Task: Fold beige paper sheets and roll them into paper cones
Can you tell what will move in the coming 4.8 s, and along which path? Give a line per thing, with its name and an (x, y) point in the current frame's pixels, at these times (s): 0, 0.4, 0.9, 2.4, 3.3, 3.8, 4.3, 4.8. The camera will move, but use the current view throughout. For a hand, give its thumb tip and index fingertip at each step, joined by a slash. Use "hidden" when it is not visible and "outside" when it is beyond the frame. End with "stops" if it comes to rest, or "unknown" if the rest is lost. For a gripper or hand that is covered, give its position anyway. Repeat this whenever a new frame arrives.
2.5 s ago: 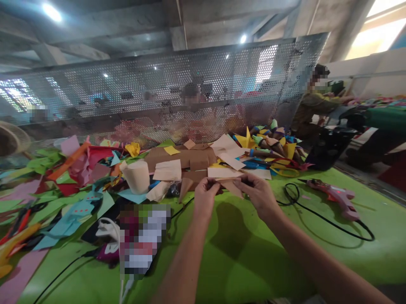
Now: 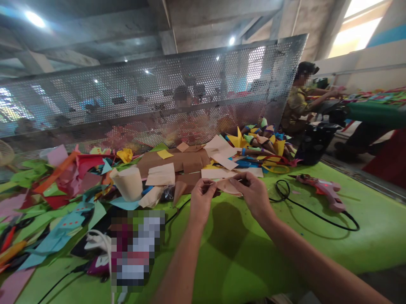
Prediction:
folded beige paper piece: (229, 186) (229, 186) (228, 186) (228, 189) (229, 191) stops
left hand: (219, 183)/(215, 185) (219, 183)/(215, 185) (219, 183)/(216, 184) (219, 184)/(217, 185) (219, 184)/(217, 185) (222, 186)/(222, 187) stops
right hand: (230, 179)/(234, 181) (231, 179)/(235, 181) (230, 179)/(233, 174) (224, 181)/(224, 183) (226, 183)/(227, 190) (225, 187)/(224, 191) (226, 188)/(228, 195) (227, 186)/(223, 188)

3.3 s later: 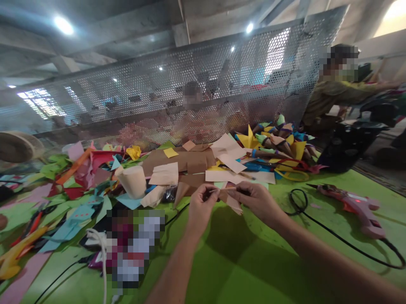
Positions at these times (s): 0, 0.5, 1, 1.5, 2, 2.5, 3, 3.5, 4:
right hand: (228, 191)/(230, 198) (227, 194)/(226, 198) (228, 195)/(230, 203) (230, 193)/(226, 195) (233, 190)/(230, 193) (233, 189)/(230, 192) (230, 192)/(225, 189) (228, 194)/(225, 193) (229, 193)/(226, 193)

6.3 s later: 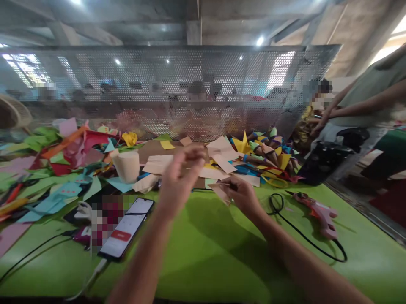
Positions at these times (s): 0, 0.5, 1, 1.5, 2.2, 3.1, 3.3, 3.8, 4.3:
left hand: (206, 162)/(204, 152) (213, 188)/(215, 187) (214, 186)/(215, 186) (211, 184)/(212, 183) (210, 183)/(209, 183) (212, 186)/(213, 186) stops

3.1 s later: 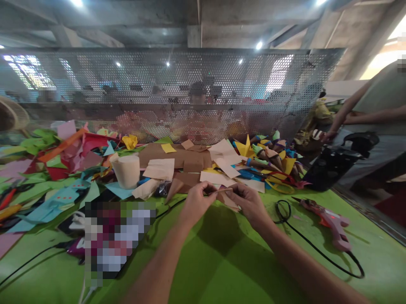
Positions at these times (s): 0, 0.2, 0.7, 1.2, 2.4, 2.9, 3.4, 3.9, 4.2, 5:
right hand: (225, 191)/(225, 193) (225, 191)/(223, 193) (225, 192)/(223, 192) (224, 193)/(224, 193) (225, 192)/(226, 194) (226, 190)/(227, 193) (223, 194)/(225, 192) (222, 196)/(223, 194) (217, 200)/(222, 201) (226, 190)/(225, 193)

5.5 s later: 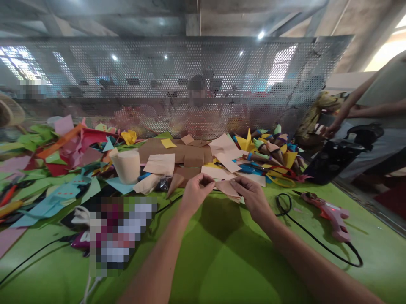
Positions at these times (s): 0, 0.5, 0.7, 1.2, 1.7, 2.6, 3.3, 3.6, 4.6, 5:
left hand: (215, 183)/(214, 184) (213, 182)/(211, 182) (212, 182)/(211, 183) (213, 184)/(213, 184) (215, 183)/(216, 179) (228, 191)/(226, 186) (224, 187)/(223, 185) (224, 187)/(223, 185) (225, 189)/(225, 187) (226, 189)/(224, 188)

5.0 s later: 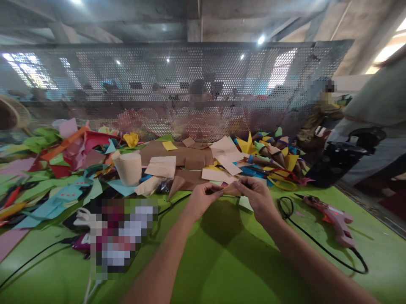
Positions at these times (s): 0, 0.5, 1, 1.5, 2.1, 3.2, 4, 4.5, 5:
right hand: (234, 181)/(235, 186) (234, 181)/(234, 184) (233, 181)/(236, 185) (233, 182)/(236, 185) (233, 181)/(234, 185) (233, 182)/(235, 186) (234, 181)/(236, 186) (233, 181)/(235, 187) (229, 186)/(229, 181)

